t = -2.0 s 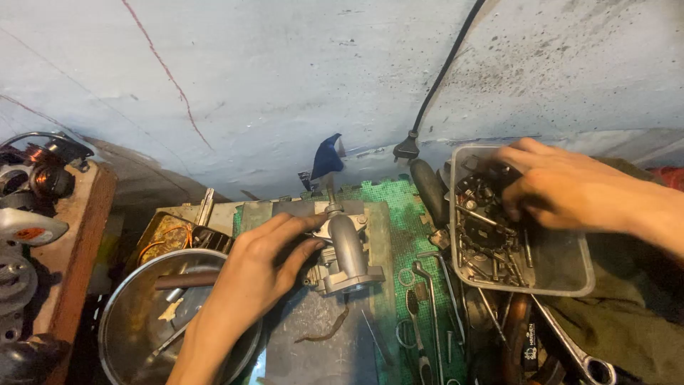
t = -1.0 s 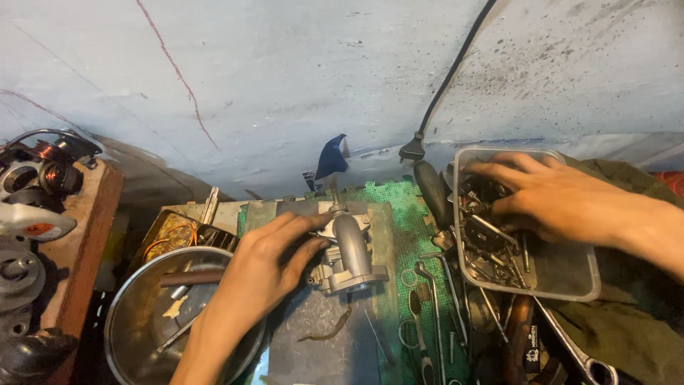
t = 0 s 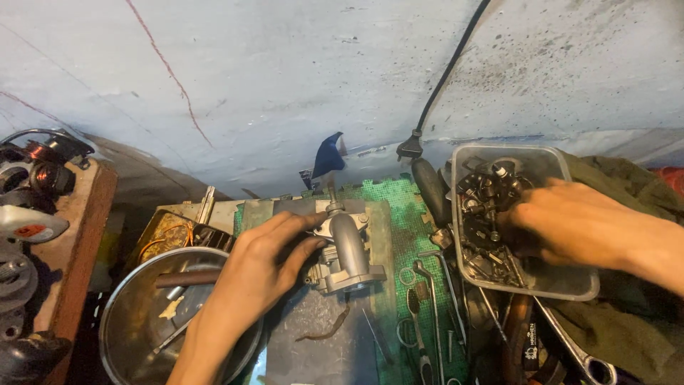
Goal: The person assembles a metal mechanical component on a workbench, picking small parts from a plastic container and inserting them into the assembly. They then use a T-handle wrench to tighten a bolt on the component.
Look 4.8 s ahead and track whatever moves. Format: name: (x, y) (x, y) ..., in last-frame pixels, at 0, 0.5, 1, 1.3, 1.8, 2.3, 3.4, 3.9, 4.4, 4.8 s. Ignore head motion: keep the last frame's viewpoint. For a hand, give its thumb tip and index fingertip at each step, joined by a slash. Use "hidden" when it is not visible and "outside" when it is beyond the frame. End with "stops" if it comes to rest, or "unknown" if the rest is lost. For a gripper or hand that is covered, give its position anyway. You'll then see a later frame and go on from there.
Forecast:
metal carburetor with curved intake pipe: (342, 250) (335, 255) (334, 260) (333, 261) (332, 265) (327, 272) (318, 281) (333, 259) (332, 267) (327, 274)
short dark bolt: hidden (368, 217) (311, 225) (300, 229) (301, 233) hidden hidden (346, 181) hidden hidden
left hand: (319, 244)/(317, 222) (313, 243)/(310, 223) (310, 248)/(308, 228) (309, 247)/(308, 228) (306, 246)/(303, 229) (304, 248)/(303, 229) (302, 252)/(304, 224) (313, 249)/(308, 232) (312, 252)/(309, 227) (308, 252)/(304, 234)
right hand: (552, 260)/(527, 227) (388, 231)/(368, 217) (324, 231)/(317, 219) (310, 234)/(302, 225) (319, 238)/(302, 220) (316, 244)/(307, 221) (317, 249)/(304, 230) (346, 190)/(341, 177) (328, 242)/(300, 224) (333, 249)/(307, 223)

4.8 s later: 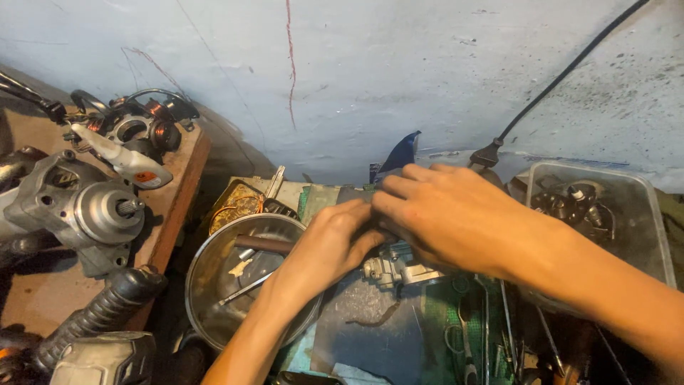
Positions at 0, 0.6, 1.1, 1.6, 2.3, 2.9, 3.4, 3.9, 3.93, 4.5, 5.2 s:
metal carburetor with curved intake pipe: (398, 262) (397, 263) (395, 264) (398, 261) (391, 262) (407, 255) (414, 252) (414, 250) (414, 250) (413, 254) (436, 262)
left hand: (382, 238)/(378, 220) (382, 238)/(378, 221) (380, 237)/(380, 219) (383, 238)/(387, 219) (374, 234)/(378, 220) (391, 238)/(385, 225) (395, 240)/(387, 222) (390, 239)/(382, 222) (390, 239)/(382, 222) (392, 244)/(384, 225) (391, 268)/(416, 241)
right hand: (411, 238)/(389, 209) (406, 233)/(390, 211) (386, 223)/(420, 219) (420, 232)/(385, 219) (407, 227)/(387, 207) (431, 215)/(406, 204) (635, 272)/(597, 241) (675, 277)/(621, 199) (669, 276)/(620, 205) (613, 280)/(586, 225) (597, 252)/(584, 219)

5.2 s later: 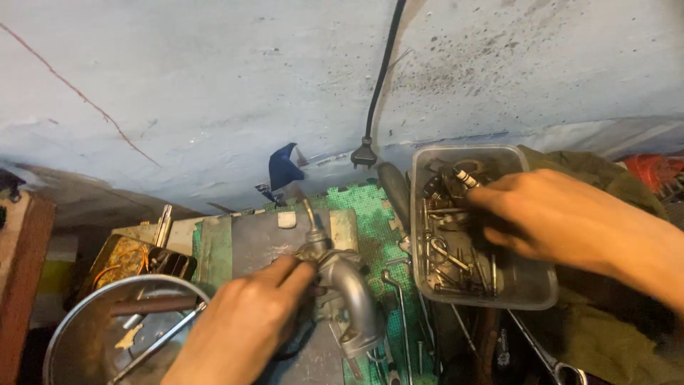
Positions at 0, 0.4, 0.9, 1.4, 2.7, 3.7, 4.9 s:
metal carburetor with curved intake pipe: (332, 283) (359, 262) (345, 266) (348, 262) (351, 273) stops
left hand: (284, 302)/(307, 266) (321, 272)/(328, 256) (309, 285)/(314, 257) (309, 274)/(316, 249) (303, 289)/(316, 258) (300, 292)/(316, 255) (298, 297)/(314, 258)
right hand: (491, 234)/(478, 201) (490, 246)/(464, 215) (462, 288)/(424, 257) (488, 229)/(446, 197) (487, 197)/(467, 169) (512, 203)/(477, 173) (503, 213)/(469, 181)

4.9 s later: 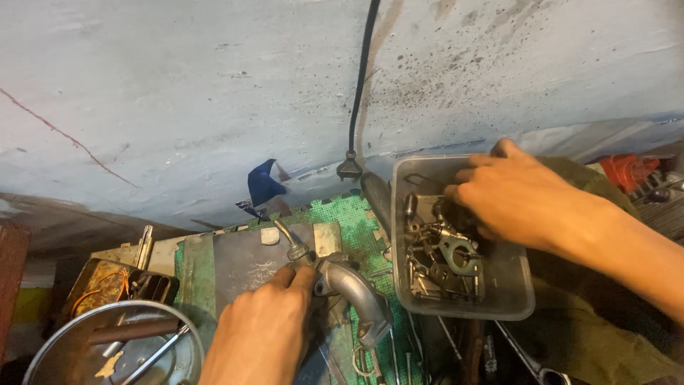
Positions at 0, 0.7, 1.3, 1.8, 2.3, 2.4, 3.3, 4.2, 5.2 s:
gray flange gasket: (460, 256) (460, 256) (460, 256) (460, 256) (463, 267) stops
white spark plug: (444, 234) (444, 234) (444, 234) (444, 234) (434, 247) (440, 258) (432, 249) stops
left hand: (284, 318)/(301, 276) (286, 315)/(305, 273) (285, 320)/(303, 272) (287, 318)/(305, 273) (295, 313)/(308, 277) (291, 316)/(308, 272) (299, 312)/(310, 281) (288, 319)/(332, 261) (299, 315)/(335, 258)
right hand: (489, 223)/(454, 191) (477, 239)/(441, 206) (469, 213)/(445, 183) (475, 230)/(439, 200) (450, 253)/(423, 213) (453, 258)/(420, 215) (446, 243)/(420, 211) (489, 241)/(421, 216) (484, 205)/(432, 186)

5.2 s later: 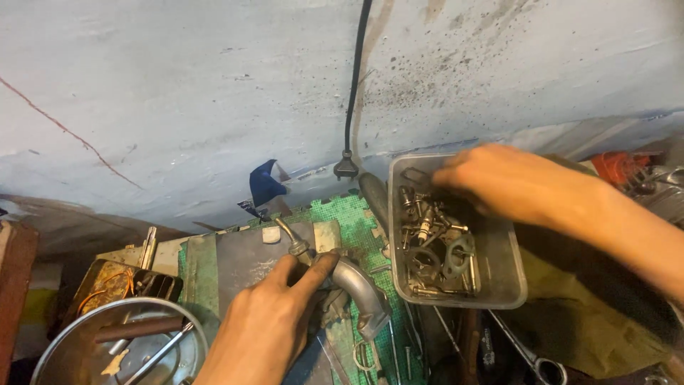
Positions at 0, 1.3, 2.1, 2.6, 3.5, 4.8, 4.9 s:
long steel bolt: hidden (473, 167) (393, 262) (344, 276) (329, 279) (335, 274) (342, 272)
left hand: (298, 308)/(333, 252) (300, 311)/(336, 252) (316, 301)/(331, 257) (320, 294)/(317, 275) (318, 294)/(317, 277) (321, 283)/(317, 255) (323, 284)/(319, 257)
right hand: (478, 199)/(427, 180) (484, 177)/(469, 168) (411, 274)/(395, 236) (363, 286)/(358, 231) (343, 295)/(346, 273) (359, 291)/(360, 267) (353, 283)/(362, 267)

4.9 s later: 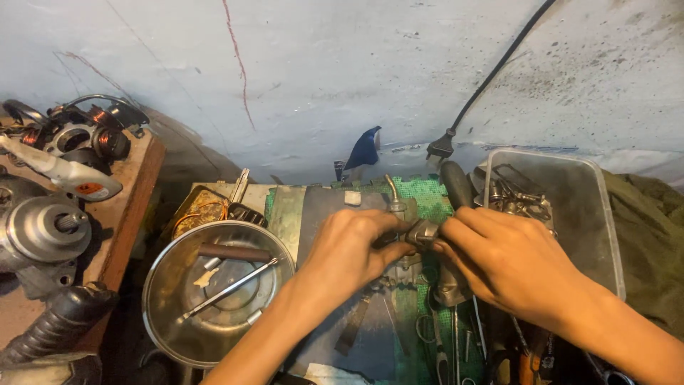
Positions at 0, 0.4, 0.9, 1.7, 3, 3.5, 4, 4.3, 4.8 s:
metal carburetor with curved intake pipe: (419, 248) (416, 249) (416, 250) (418, 255) (419, 251) (400, 239) (401, 227) stops
left hand: (408, 250)/(406, 225) (406, 253)/(405, 225) (403, 252)/(401, 227) (407, 255)/(401, 230) (408, 251)/(397, 223) (400, 259)/(389, 231) (393, 259)/(383, 237) (393, 262)/(382, 235) (388, 259)/(379, 239)
right hand: (440, 253)/(451, 241) (455, 262)/(448, 235) (438, 258)/(441, 236) (440, 263)/(446, 246) (444, 255)/(452, 234) (417, 271)/(426, 257) (443, 305)/(423, 261) (434, 290)/(410, 247) (430, 300)/(406, 245)

